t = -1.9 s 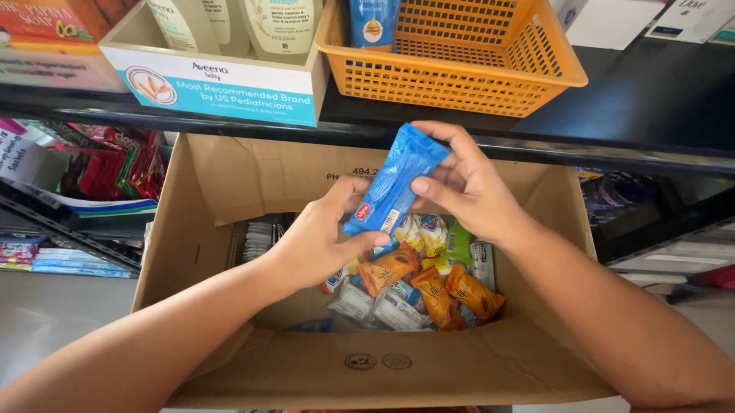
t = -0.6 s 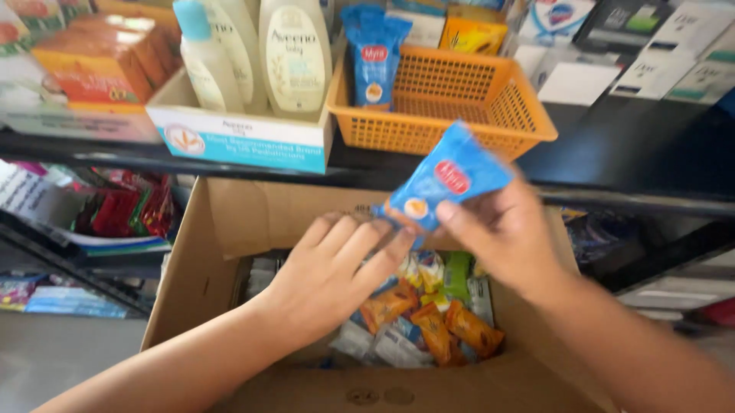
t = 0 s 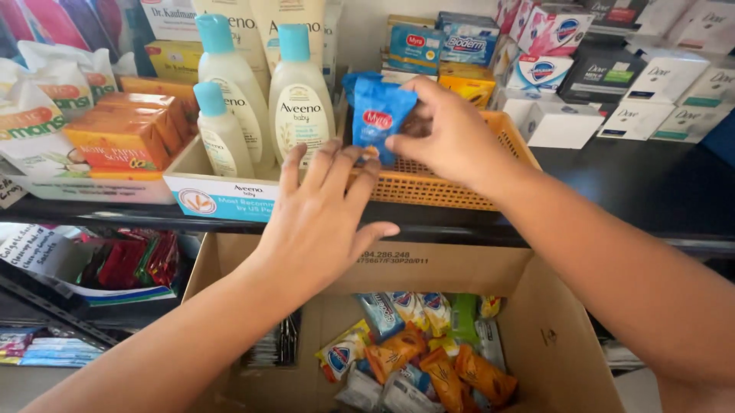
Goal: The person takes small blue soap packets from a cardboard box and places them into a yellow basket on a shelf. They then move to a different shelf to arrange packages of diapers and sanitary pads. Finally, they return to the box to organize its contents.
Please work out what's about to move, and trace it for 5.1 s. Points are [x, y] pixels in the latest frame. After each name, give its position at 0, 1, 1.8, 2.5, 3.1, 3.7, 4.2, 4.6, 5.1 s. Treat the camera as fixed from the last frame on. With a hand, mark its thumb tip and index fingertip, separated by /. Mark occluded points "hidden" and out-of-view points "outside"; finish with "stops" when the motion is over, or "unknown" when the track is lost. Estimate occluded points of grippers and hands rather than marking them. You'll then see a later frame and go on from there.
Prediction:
blue Myra sachet packet: [377, 120] [368, 149] hidden hidden hidden hidden hidden hidden hidden
left hand: [392, 231]/[370, 160] [379, 233]/[356, 175] [374, 336]/[380, 317] [378, 354]/[385, 340] [369, 353]/[375, 343] [360, 364]/[371, 350] [356, 351]/[364, 334] [376, 359]/[363, 325] [375, 340]/[369, 318]
right hand: [391, 143]/[396, 104] [383, 161]/[396, 106] [399, 336]/[402, 321] [407, 358]/[412, 345] [411, 362]/[413, 357] [409, 339]/[405, 326] [385, 357]/[391, 311] [399, 371]/[393, 326] [408, 371]/[417, 328]

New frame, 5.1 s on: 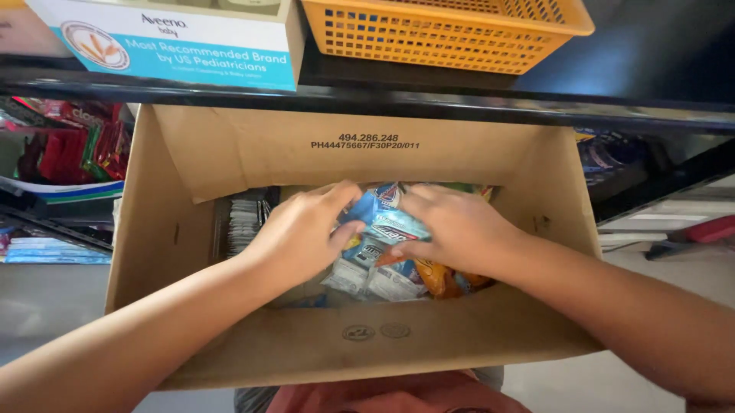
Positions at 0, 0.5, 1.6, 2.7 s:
open cardboard box of soap packets: [356, 243] [356, 243] [422, 218] [542, 249]
light blue soap packet: [388, 223] [363, 265] [455, 275] [455, 275]
left hand: [361, 227]/[355, 202] [362, 232]/[356, 223] [491, 245]/[512, 221] [439, 241]/[466, 216]
right hand: [394, 259]/[408, 215] [432, 224]/[442, 216] [622, 219]/[656, 182] [724, 262]/outside

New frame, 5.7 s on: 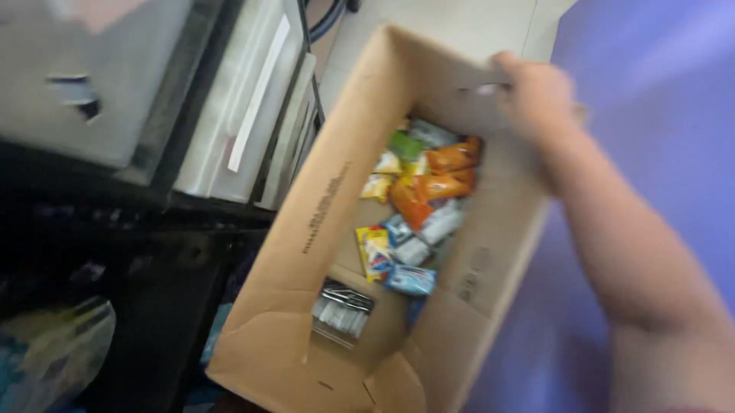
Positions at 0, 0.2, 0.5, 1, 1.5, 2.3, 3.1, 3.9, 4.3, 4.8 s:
open cardboard box of soap packets: [385, 235] [348, 271] [358, 304] outside stops
right hand: [488, 89]/[498, 70] [425, 132]/[429, 119] [423, 187]/[422, 184] [409, 281]/[418, 261] [393, 341]/[396, 304] unknown

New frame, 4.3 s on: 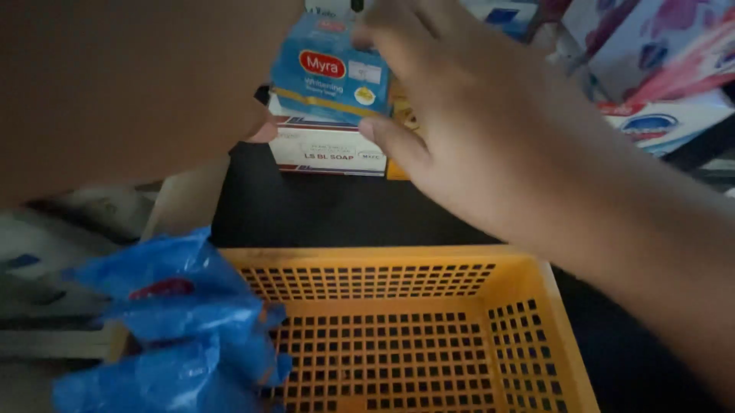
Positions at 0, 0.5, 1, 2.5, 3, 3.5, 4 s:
blue Myra soap box: [330, 71] [358, 90] [334, 93] hidden hidden hidden hidden
left hand: [332, 98]/[331, 33] [302, 128]/[303, 94] [298, 119]/[301, 61] [270, 285]/[302, 222] [272, 304]/[302, 240] outside/[297, 339] [172, 342]/[184, 281]
right hand: [372, 126]/[377, 36] [406, 146]/[404, 78] [396, 138]/[397, 59] [319, 255]/[342, 213] [340, 307]/[326, 247] [307, 365]/[294, 287] [261, 312]/[240, 265]

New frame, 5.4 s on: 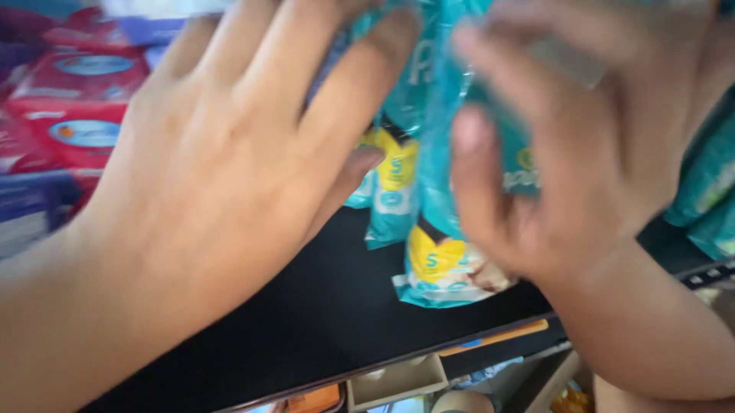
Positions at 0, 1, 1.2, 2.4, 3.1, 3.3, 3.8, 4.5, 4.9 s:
teal Pampers diaper pack: [465, 172] [522, 163] [543, 168] [595, 157] [546, 160] [654, 218] stops
left hand: [356, 155]/[394, 33] [449, 151]/[512, 28] [458, 158]/[533, 18] [513, 154]/outside [465, 119]/[543, 10] [381, 127]/[422, 23] [117, 256]/[70, 199] [137, 214]/[41, 130] [117, 195]/[47, 110]
right hand: [467, 141]/[460, 73] [529, 85]/[571, 57] [541, 87]/[608, 70] [552, 148]/[632, 110] [490, 150]/[516, 118] [403, 153]/[429, 119] [199, 263]/[159, 202] [202, 197]/[198, 114] [212, 205]/[188, 124]

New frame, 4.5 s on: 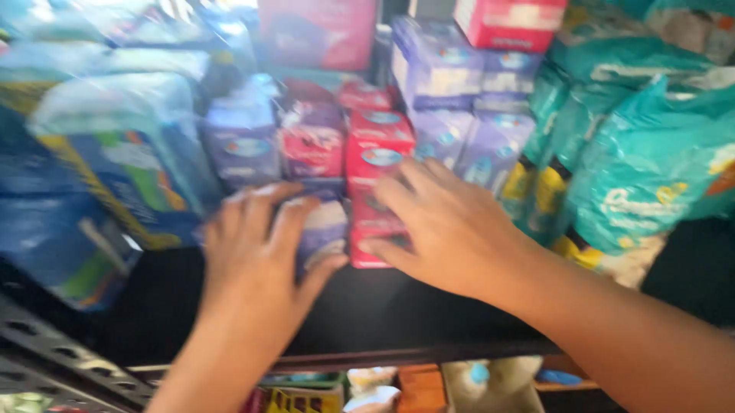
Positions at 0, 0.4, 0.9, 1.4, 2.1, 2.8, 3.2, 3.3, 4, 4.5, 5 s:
small purple Charmee liner pack: [324, 227] [324, 227] [324, 227] [324, 227] [324, 227] [282, 241] [264, 233] [270, 230] [306, 213] [309, 210] [325, 222]
left hand: [341, 259]/[316, 203] [340, 242]/[334, 190] [315, 221]/[337, 181] [321, 253]/[325, 189] [293, 286]/[287, 227] [322, 277]/[282, 214] [309, 273]/[279, 221] [311, 275]/[281, 225] [330, 288]/[308, 222] [331, 278]/[316, 218] [313, 290]/[310, 219]
right hand: [377, 250]/[384, 197] [398, 248]/[401, 196] [408, 243]/[410, 194] [403, 247]/[404, 204] [342, 276]/[338, 215] [364, 262]/[328, 221] [363, 258]/[326, 227] [360, 262]/[333, 213] [371, 277]/[365, 216] [367, 269]/[366, 223] [391, 274]/[385, 227]

